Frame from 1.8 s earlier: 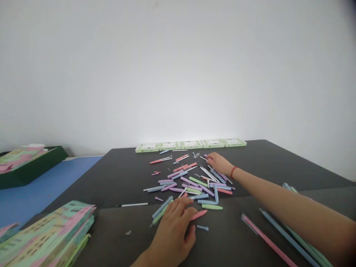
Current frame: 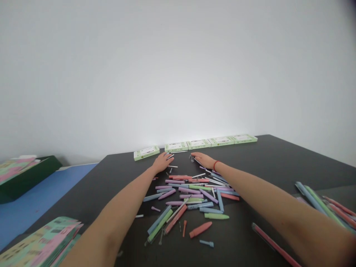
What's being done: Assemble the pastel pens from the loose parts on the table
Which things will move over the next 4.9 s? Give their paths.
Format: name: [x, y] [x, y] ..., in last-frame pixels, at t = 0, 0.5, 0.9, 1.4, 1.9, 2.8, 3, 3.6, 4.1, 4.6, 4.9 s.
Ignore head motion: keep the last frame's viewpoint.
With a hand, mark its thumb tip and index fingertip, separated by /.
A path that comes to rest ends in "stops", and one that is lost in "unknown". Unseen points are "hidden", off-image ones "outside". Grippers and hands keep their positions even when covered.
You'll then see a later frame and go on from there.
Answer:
pile of loose pastel pen parts: [192, 191] [191, 189] [190, 192] [191, 191] [189, 191] [190, 193] [190, 198] [192, 207] [197, 206] [201, 208] [197, 205]
left hand: [172, 160]/[172, 158] [174, 154]/[173, 151] [170, 155]/[167, 152] [184, 162]/[183, 158] unknown
right hand: [191, 159]/[189, 156] [191, 156]/[190, 153] [190, 154]/[189, 151] [181, 164]/[178, 161] [215, 152]/[214, 148] [194, 167]/[191, 167] [194, 179]/[188, 183] [237, 225]/[214, 207] outside/[276, 242] [222, 169]/[220, 165] [219, 184]/[214, 182]

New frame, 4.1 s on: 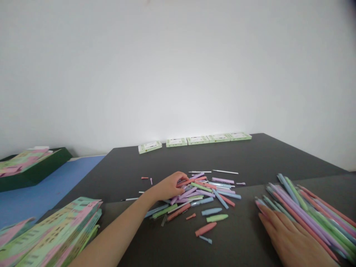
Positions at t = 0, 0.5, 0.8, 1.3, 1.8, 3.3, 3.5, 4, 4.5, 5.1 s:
pile of loose pastel pen parts: [195, 192] [198, 193] [195, 192] [183, 193] [184, 192] [184, 195] stops
purple pen barrel: hidden hidden hidden hidden hidden [183, 219] [193, 227] [190, 238] [198, 231] [198, 247]
left hand: [182, 191]/[189, 181] [182, 196]/[179, 195] [183, 190]/[180, 192] [179, 178]/[178, 177] [183, 180]/[183, 181] [177, 214]/[176, 212] [184, 221]/[184, 223] [183, 245]/[200, 231] [182, 235]/[192, 227] [201, 241]/[202, 236]
right hand: [277, 239]/[254, 217] [217, 163]/[216, 160] [213, 175]/[209, 174] [197, 191]/[194, 183] [195, 197]/[196, 182] [201, 217]/[187, 202] [197, 240]/[187, 225] [199, 234]/[195, 242] [194, 235]/[195, 230] [197, 247]/[191, 244]

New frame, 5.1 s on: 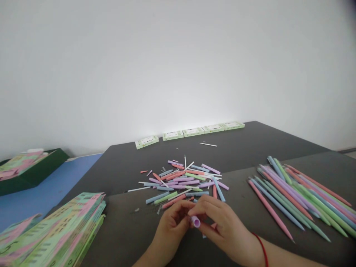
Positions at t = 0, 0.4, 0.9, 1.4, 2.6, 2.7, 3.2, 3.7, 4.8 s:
pile of loose pastel pen parts: [182, 182] [182, 182] [182, 182] [182, 182] [184, 183] [184, 184] [179, 184] [178, 184] [174, 185]
purple pen barrel: [195, 221] [194, 212] [182, 205] [182, 206] [181, 203] [183, 205] [187, 209] [191, 211] [192, 206]
white pen refill: [209, 145] [209, 145] [204, 144] [197, 153] hidden hidden hidden hidden hidden
left hand: [198, 216]/[199, 213] [197, 219]/[200, 218] [188, 211]/[191, 211] [189, 212]/[193, 207] [189, 210]/[193, 209] [188, 210]/[194, 209] [191, 217]/[198, 216] [191, 223]/[199, 219] [193, 219]/[199, 218]
right hand: [195, 221]/[189, 219] [194, 220]/[192, 217] [204, 144]/[204, 140] [195, 154]/[193, 150] [199, 169]/[193, 166] [200, 168]/[194, 165] [202, 198]/[188, 181] [192, 179]/[184, 179] [192, 193]/[190, 196]

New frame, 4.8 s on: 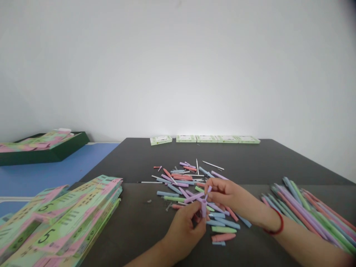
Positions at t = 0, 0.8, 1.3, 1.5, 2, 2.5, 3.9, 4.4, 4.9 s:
purple pen barrel: [204, 208] [207, 214] [209, 219] [209, 218] [205, 212] [202, 210] hidden hidden [204, 218]
white pen refill: [214, 165] [214, 165] [214, 165] [214, 165] [208, 159] [206, 166] [213, 169] stops
small purple pen plunger: [209, 192] [211, 207] hidden hidden hidden hidden hidden hidden hidden
left hand: [204, 221]/[210, 221] [204, 222]/[210, 221] [207, 226]/[211, 229] [205, 228]/[210, 230] [202, 227]/[210, 223] [203, 219]/[209, 220] unknown
right hand: [207, 195]/[205, 198] [218, 210]/[212, 209] [228, 174]/[223, 173] [218, 157]/[217, 153] [205, 165]/[202, 161] [208, 169]/[203, 169] [203, 151]/[201, 149] [197, 151]/[196, 148] [192, 159]/[189, 156]

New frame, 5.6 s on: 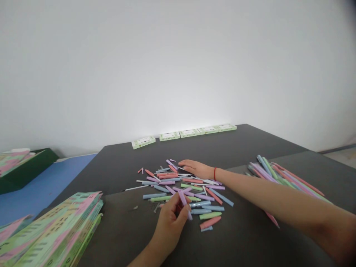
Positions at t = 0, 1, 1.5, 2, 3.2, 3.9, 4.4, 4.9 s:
pile of loose pastel pen parts: [181, 185] [173, 186] stops
purple pen barrel: [185, 204] [198, 215] [181, 201] [192, 226] [192, 218] [188, 212] [189, 209] [187, 207]
white pen refill: hidden hidden hidden hidden hidden [189, 193] [192, 196] [191, 201]
left hand: [188, 205]/[191, 206] [196, 214]/[203, 211] [185, 204]/[190, 204] [194, 227]/[195, 247] [196, 219]/[198, 234] [194, 215]/[196, 223] [193, 212]/[195, 220] [190, 209]/[195, 214]
right hand: [183, 168]/[177, 167] [201, 222]/[195, 221] [206, 199]/[202, 200] [209, 195]/[207, 199] [202, 188]/[208, 193] [189, 204]/[190, 210] [189, 198]/[193, 204] [191, 203]/[190, 212]

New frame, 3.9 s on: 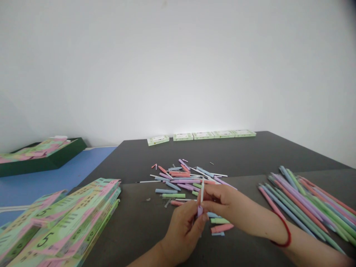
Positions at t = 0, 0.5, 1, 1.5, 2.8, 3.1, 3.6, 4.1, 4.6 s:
white pen refill: [202, 192] [206, 195] [205, 200] [204, 206] [200, 200] [201, 202] [203, 203] [197, 198] [198, 195]
small metal spring: [211, 163] [211, 163] [211, 163] [211, 163] [211, 163] [211, 163] [211, 163] [206, 174] [201, 185]
left hand: [206, 214]/[207, 223] [206, 211]/[207, 220] [202, 208]/[206, 215] [199, 212]/[204, 216] [198, 209]/[203, 209] [199, 210]/[203, 212] [201, 208]/[204, 223] [197, 202]/[201, 216] [198, 201]/[202, 214]
right hand: [202, 203]/[203, 209] [203, 196]/[206, 203] [204, 202]/[203, 210] [202, 208]/[199, 215] [200, 199]/[196, 205] [199, 203]/[194, 209] [218, 155]/[218, 152] [204, 159]/[205, 160] [200, 177]/[202, 182]

